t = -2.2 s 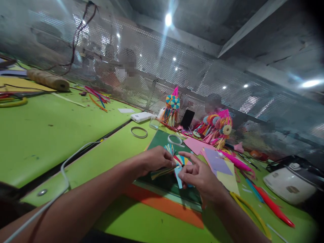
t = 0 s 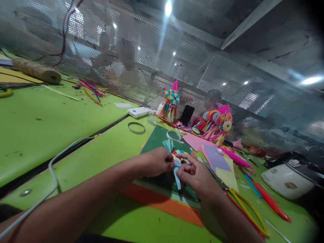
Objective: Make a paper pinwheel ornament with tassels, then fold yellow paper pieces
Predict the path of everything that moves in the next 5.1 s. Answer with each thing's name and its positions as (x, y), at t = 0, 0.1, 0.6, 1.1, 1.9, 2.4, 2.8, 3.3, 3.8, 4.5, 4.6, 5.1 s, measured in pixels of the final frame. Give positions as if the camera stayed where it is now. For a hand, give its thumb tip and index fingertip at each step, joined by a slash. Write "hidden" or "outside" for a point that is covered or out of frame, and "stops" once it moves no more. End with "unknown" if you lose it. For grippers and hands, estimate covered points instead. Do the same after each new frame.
bundle of colored paper strips: (172, 158) (172, 158) (173, 164) (173, 160) (169, 172) (170, 173) (171, 172) (179, 165) (177, 167) (174, 168) (173, 169) (170, 168)
left hand: (175, 168)/(168, 173) (175, 167)/(169, 174) (176, 167)/(173, 173) (179, 167)/(174, 171) (181, 174)/(178, 177) (182, 176)/(183, 178) (180, 175)/(180, 176) (180, 167)/(182, 158) (180, 166)/(184, 168) (183, 168)/(181, 172) (184, 169)/(182, 172) (178, 168)/(178, 170)
right hand: (177, 172)/(176, 157) (177, 170)/(176, 157) (177, 169)/(177, 156) (178, 167)/(175, 159) (182, 173)/(180, 175) (183, 169)/(184, 174) (181, 168)/(182, 172) (183, 168)/(185, 163) (185, 168)/(185, 158) (185, 171)/(181, 167) (185, 171)/(181, 167) (185, 176)/(175, 164)

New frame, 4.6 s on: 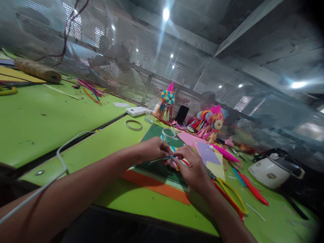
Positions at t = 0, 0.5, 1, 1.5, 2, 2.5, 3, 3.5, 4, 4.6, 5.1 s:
bundle of colored paper strips: (166, 158) (163, 156) (163, 161) (167, 159) (169, 156) (162, 143) (167, 157) (162, 158) (161, 158) (161, 159) (160, 161)
left hand: (175, 158)/(174, 161) (170, 156)/(169, 158) (171, 162)/(173, 162) (175, 161)/(174, 160) (172, 159)/(175, 157) (172, 161)/(184, 162) (172, 157)/(173, 159) (169, 155)/(170, 158) (168, 156)/(172, 159) (173, 154)/(173, 160) (171, 163)/(169, 165)
right hand: (176, 160)/(172, 156) (176, 164)/(167, 152) (175, 161)/(170, 161) (173, 159)/(174, 162) (174, 159)/(176, 158) (177, 156)/(178, 155) (179, 152)/(178, 150) (174, 161)/(171, 154) (175, 163)/(169, 162) (175, 162)/(169, 164) (173, 165)/(166, 165)

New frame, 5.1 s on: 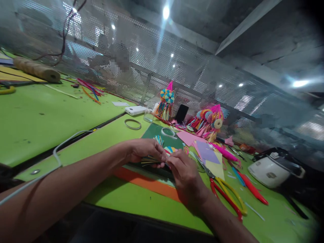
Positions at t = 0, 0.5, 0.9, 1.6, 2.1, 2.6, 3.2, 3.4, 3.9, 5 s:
bundle of colored paper strips: (157, 160) (159, 157) (163, 142) (159, 141) (157, 141) (159, 143) (155, 157) stops
white tape roll: (168, 132) (168, 132) (168, 132) (167, 131) (177, 121) (172, 144) (174, 143) (173, 143) (173, 142) (176, 141)
left hand: (168, 162)/(166, 164) (169, 159)/(165, 163) (171, 156)/(164, 161) (167, 157)/(165, 161) (166, 158)/(164, 161) (165, 158)/(164, 161) (169, 158)/(166, 160) stops
right hand: (171, 165)/(163, 165) (170, 162)/(164, 161) (173, 157)/(170, 154) (176, 134)/(174, 134) (177, 125)/(177, 128) (176, 142)/(174, 146) (173, 148)/(173, 151) (171, 149)/(172, 151) stops

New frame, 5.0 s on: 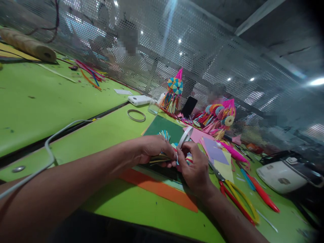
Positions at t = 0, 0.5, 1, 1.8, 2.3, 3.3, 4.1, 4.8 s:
white tape roll: (185, 138) (185, 138) (183, 139) (176, 141) (174, 144) (174, 144) stops
left hand: (180, 159)/(178, 162) (181, 163)/(177, 163) (177, 163)/(175, 165) (178, 159)/(175, 162) (176, 158)/(175, 162) stops
right hand: (180, 151)/(180, 150) (180, 150)/(181, 151) (178, 149)/(180, 150) (178, 154)/(179, 143) (178, 158)/(176, 143) (177, 160)/(173, 145) stops

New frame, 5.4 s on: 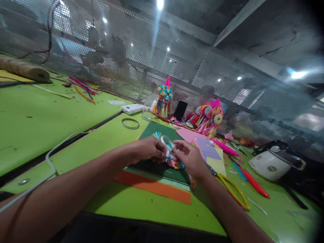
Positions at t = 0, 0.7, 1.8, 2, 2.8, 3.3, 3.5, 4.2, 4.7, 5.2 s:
bundle of colored paper strips: (160, 152) (159, 147) (157, 148) (156, 148) (156, 148) (157, 147) (156, 147) (157, 143) (159, 144) (160, 144)
white tape roll: (168, 144) (170, 148) (168, 148) (168, 148) (175, 144) stops
scissors with red and yellow handles: (218, 176) hidden (208, 187) (206, 187) (204, 187) (210, 167) (212, 166) (213, 169) stops
left hand: (169, 159)/(167, 161) (166, 161)/(164, 162) (164, 163)/(163, 162) (163, 164)/(163, 163) (161, 165)/(163, 164) (165, 164)/(164, 163) (166, 162)/(165, 162) (168, 157)/(166, 160) stops

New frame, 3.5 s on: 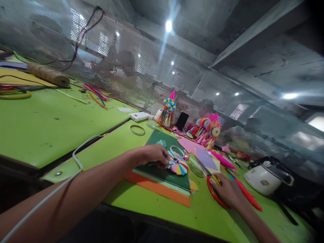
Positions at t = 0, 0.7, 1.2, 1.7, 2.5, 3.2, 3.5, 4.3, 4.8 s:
bundle of colored paper strips: (163, 153) (163, 149) (165, 150) (166, 151) (166, 154) (163, 161) stops
right hand: (213, 180)/(213, 176) (172, 159)/(175, 167) (176, 159)/(177, 168) (174, 159)/(177, 166) (175, 156)/(177, 164) (173, 164)/(171, 166) (174, 164)/(170, 166) stops

